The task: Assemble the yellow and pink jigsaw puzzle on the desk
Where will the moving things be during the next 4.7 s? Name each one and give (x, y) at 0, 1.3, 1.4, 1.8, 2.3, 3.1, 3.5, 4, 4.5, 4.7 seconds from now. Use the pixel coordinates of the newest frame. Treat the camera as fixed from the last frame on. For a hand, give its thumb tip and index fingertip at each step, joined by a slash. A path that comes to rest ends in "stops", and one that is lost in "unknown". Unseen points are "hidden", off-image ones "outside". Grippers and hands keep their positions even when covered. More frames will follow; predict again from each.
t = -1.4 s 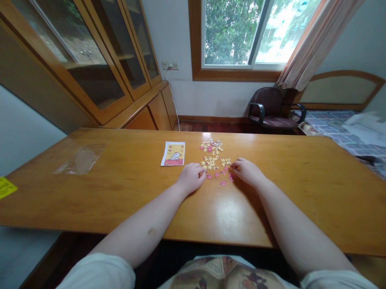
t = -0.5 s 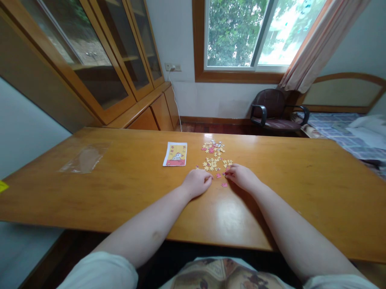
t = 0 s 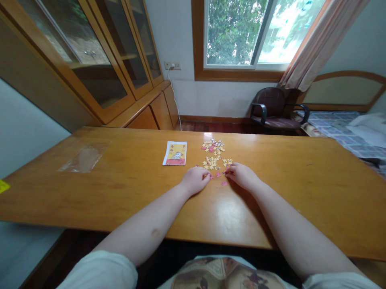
pink puzzle piece with pale edge: (225, 173) (226, 174) (225, 173) (226, 173) (224, 175) (218, 172) (201, 174) (199, 176) stops
left hand: (208, 175)/(211, 179) (200, 165)/(204, 167) (198, 164)/(203, 166) (197, 163)/(202, 165) (205, 192)/(203, 188) (201, 199)/(197, 184) stops
right hand: (227, 175)/(226, 175) (228, 174)/(226, 174) (229, 172)/(224, 172) (226, 174)/(224, 175) (227, 176)/(226, 176) (222, 175)/(221, 175) (202, 174)/(203, 175) (201, 176)/(200, 177) stops

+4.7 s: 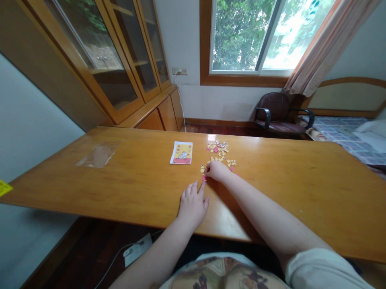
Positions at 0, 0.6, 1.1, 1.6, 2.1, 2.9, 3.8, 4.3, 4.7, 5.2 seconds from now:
left hand: (206, 197)/(204, 183) (205, 197)/(203, 183) (201, 192)/(202, 181) (205, 183)/(204, 181) (205, 177)/(206, 173) (215, 177)/(215, 176) stops
right hand: (207, 176)/(205, 176) (227, 168)/(227, 173) (227, 172)/(226, 174) (231, 172)/(229, 173) (229, 183)/(229, 181) (226, 185)/(226, 183) stops

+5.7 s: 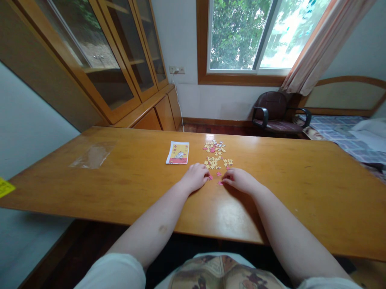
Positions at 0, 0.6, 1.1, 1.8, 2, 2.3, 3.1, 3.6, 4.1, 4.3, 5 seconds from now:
pink puzzle piece: (210, 177) (210, 182) (211, 181) (218, 177) (222, 175) (220, 178) stops
left hand: (209, 178)/(209, 178) (208, 176)/(209, 177) (235, 209)/(226, 208) (231, 206)/(228, 193) (231, 205)/(224, 186) (230, 204)/(222, 185) (231, 204)/(222, 185) (230, 204)/(223, 184) (230, 203)/(221, 184) (229, 202)/(222, 184) (229, 200)/(221, 183)
right hand: (223, 181)/(223, 182) (216, 177)/(215, 179) (212, 183)/(210, 183) (219, 179)/(218, 178) (224, 175)/(223, 175) (221, 177)/(219, 178) (220, 178)/(219, 178) (222, 179)/(220, 179) (226, 179)/(222, 181) (228, 175)/(219, 176) (224, 173)/(219, 173)

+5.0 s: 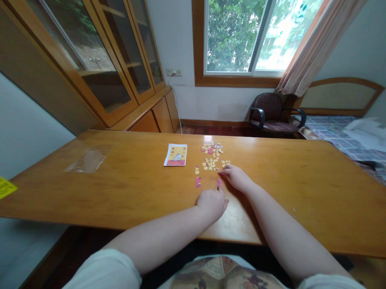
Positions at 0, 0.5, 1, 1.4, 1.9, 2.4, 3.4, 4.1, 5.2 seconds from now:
pink puzzle piece: (219, 173) (221, 172) (221, 172) (222, 173) (221, 174) (222, 174) (215, 177) (214, 177) (210, 180)
left hand: (227, 202)/(219, 185) (226, 201)/(219, 185) (225, 200)/(220, 185) (226, 200)/(219, 186) (226, 201)/(220, 184) (225, 196)/(220, 186) (192, 164)/(193, 167) (210, 180)/(214, 177) (210, 181)/(209, 180)
right hand: (222, 174)/(217, 175) (225, 172)/(220, 173) (223, 173)/(219, 174) (224, 173)/(221, 173) (223, 175)/(219, 175) (224, 175)/(221, 176) (226, 177)/(225, 177) (221, 177)/(215, 177) (220, 184)/(220, 180)

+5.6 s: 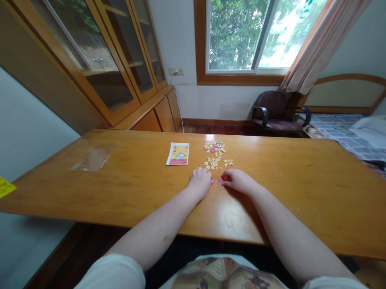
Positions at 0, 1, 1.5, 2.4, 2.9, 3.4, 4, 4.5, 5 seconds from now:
pink and yellow puzzle piece: hidden hidden hidden (234, 179) (234, 178) (232, 178) (231, 177) (221, 176) (220, 176)
left hand: (213, 182)/(210, 180) (215, 183)/(212, 181) (215, 182)/(213, 179) (217, 183)/(216, 182) (216, 182)/(217, 179) (200, 164)/(202, 166) (230, 199)/(226, 200) (229, 200)/(226, 184) (232, 202)/(226, 184)
right hand: (223, 183)/(222, 181) (221, 183)/(221, 181) (222, 183)/(221, 180) (237, 169)/(235, 169) (234, 181)/(232, 179) (232, 179)/(231, 179) (233, 179)/(232, 180) (224, 175)/(222, 175) (223, 175)/(220, 176)

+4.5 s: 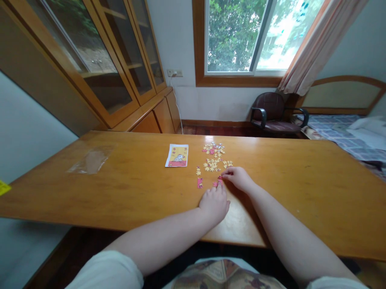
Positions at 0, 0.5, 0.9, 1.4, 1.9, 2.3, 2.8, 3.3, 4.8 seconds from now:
left hand: (229, 202)/(225, 185) (232, 204)/(225, 185) (231, 204)/(224, 185) (232, 204)/(224, 185) (231, 204)/(224, 185) (229, 197)/(223, 187) (228, 199)/(223, 189) (228, 199)/(223, 190) (235, 214)/(228, 213)
right hand: (223, 176)/(221, 177) (222, 177)/(220, 178) (222, 177)/(219, 178) (221, 177)/(219, 178) (228, 174)/(223, 175) (230, 172)/(226, 172) (239, 168)/(236, 169) (233, 171)/(229, 171) (226, 178)/(226, 177)

